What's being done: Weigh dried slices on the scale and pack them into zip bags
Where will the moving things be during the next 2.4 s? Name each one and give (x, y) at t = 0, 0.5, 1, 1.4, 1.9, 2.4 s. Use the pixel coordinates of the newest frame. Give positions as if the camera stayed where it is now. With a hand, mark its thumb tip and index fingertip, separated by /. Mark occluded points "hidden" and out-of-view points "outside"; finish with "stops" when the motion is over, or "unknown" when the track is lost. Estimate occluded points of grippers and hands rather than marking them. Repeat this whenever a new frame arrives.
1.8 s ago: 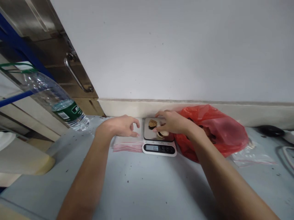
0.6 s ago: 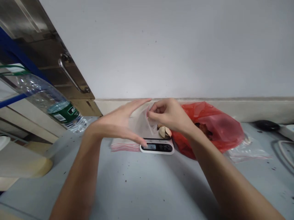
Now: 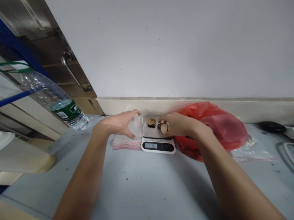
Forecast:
clear zip bag with red seal: (136, 126) (137, 121) (136, 124) (155, 124) (167, 123) (166, 129)
bunch of pale dried slices: (164, 128) (141, 121) (145, 128) (151, 137) (174, 137) (168, 142)
round tan dried slice with dark edge: (152, 123) (152, 123) (151, 117) hidden hidden hidden
left hand: (134, 139)/(140, 116) (145, 135)/(141, 115) (141, 135)/(141, 116) (158, 130)/(162, 106) (161, 109)/(159, 114) (165, 111)/(170, 116)
right hand: (168, 132)/(159, 129) (146, 119)/(143, 108) (152, 122)/(144, 121) (167, 118)/(164, 120) (178, 111)/(185, 112) (163, 113)/(166, 119)

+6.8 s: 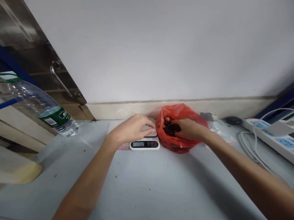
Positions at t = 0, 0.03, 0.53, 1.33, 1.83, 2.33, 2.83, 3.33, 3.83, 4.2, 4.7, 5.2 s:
bunch of brown dried slices: hidden hidden hidden (178, 129) (183, 123) (184, 121) (150, 113) (142, 123) (141, 125) stops
left hand: (153, 129)/(155, 134) (152, 129)/(155, 134) (152, 130)/(155, 135) (153, 131)/(155, 136) (148, 132)/(149, 135) (144, 132)/(146, 131) (132, 130)/(132, 126) (130, 133)/(130, 131) (132, 132)/(136, 133) (144, 150)/(148, 149) (149, 160)/(152, 159) (126, 138)/(129, 135)

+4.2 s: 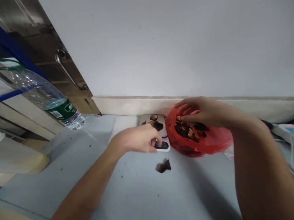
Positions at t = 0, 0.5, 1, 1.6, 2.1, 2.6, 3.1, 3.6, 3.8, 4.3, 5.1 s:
bunch of brown dried slices: (155, 122) (155, 122) (155, 122) (155, 122) (155, 122) (155, 122) (155, 122) (154, 122) (154, 122) (143, 113) (135, 110)
dark curled dried slice: (164, 166) (163, 163) (161, 162) (156, 142) (151, 122) (151, 122) (151, 122) (155, 120) (155, 120) hidden hidden
clear zip bag with red seal: (123, 126) (123, 126) (123, 126) (123, 126) (119, 136) (128, 119) (128, 119) (128, 125) (130, 126) (136, 123) (132, 121)
left hand: (153, 151)/(157, 150) (158, 163)/(162, 162) (133, 136)/(136, 134) (117, 139)/(127, 135) (118, 133)/(124, 130) (139, 119)/(137, 106) (137, 133)/(138, 110) (134, 136)/(136, 119) (136, 138)/(137, 121) (153, 133)/(147, 117) (145, 130)/(141, 116)
right hand: (183, 119)/(174, 112) (187, 123)/(179, 121) unknown

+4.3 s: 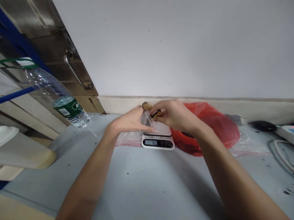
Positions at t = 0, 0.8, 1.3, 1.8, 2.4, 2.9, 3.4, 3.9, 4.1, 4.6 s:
bunch of brown dried slices: (151, 111) (143, 107) (136, 116) (143, 124) (156, 139) (162, 140) (163, 137) (160, 132) (161, 133) (173, 140)
triangular brown dried slice: (149, 125) (149, 125) (149, 125) (145, 116) hidden hidden hidden hidden hidden hidden
clear zip bag with red seal: (145, 120) (142, 119) (136, 116) (137, 119) (157, 124) (160, 127) (161, 128) (160, 123) (160, 123) (169, 129)
left hand: (159, 131)/(152, 116) (150, 128)/(147, 115) (144, 126)/(142, 109) (142, 128)/(142, 110) (154, 110)/(156, 113) (163, 109)/(160, 119) (156, 111)/(152, 120) (149, 109)/(144, 118) (151, 108)/(146, 117) (192, 106)/(191, 108)
right hand: (156, 117)/(149, 118) (144, 111)/(157, 112) (148, 113)/(146, 113) (149, 117)/(144, 112) (164, 108)/(171, 111) (166, 112)/(166, 112) (169, 114)/(176, 118) (177, 112)/(186, 115) (179, 111)/(188, 115) (178, 125)/(178, 131)

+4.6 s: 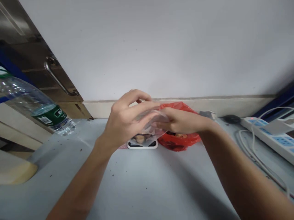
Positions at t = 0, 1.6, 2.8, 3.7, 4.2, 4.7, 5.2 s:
clear zip bag with red seal: (148, 130) (206, 126) stops
bunch of tan and dark dried slices: hidden hidden (175, 127) (174, 117) (143, 127) (146, 126) (146, 126)
left hand: (157, 108)/(159, 109) (169, 136)/(169, 138) (157, 129)/(159, 132) (135, 125)/(137, 119) (128, 134)/(129, 120) (132, 135)/(134, 127) (124, 132)/(124, 130)
right hand: (153, 125)/(154, 130) (201, 125)/(195, 113) (173, 132)/(168, 130) (167, 122)/(171, 126) (137, 128)/(138, 130) (142, 127)/(141, 124) (144, 120)/(141, 119)

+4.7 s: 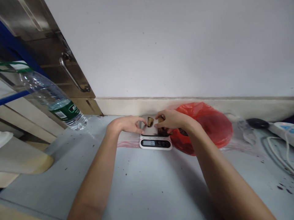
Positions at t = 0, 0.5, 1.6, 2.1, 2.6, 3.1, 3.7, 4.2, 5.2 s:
small dried slice: hidden hidden hidden hidden hidden (188, 127) (168, 114) (157, 117) (157, 120)
clear zip bag with red seal: (128, 138) (128, 138) (128, 138) (128, 138) (128, 138) (128, 138) (128, 138) (128, 138) (140, 115)
left hand: (145, 134)/(146, 126) (137, 131)/(135, 128) (149, 128)/(151, 126) (140, 136)/(137, 133) (130, 145)/(135, 135) (125, 141)/(134, 136) (127, 142)/(134, 135) (126, 143)/(132, 135) (135, 119)/(134, 113)
right hand: (155, 127)/(154, 123) (158, 119)/(155, 117) (190, 130)/(187, 129) (186, 129)/(190, 130) (192, 129)/(185, 129) (189, 130)/(191, 131) (167, 111)/(168, 116) (157, 117)/(153, 114) (155, 115)/(146, 113)

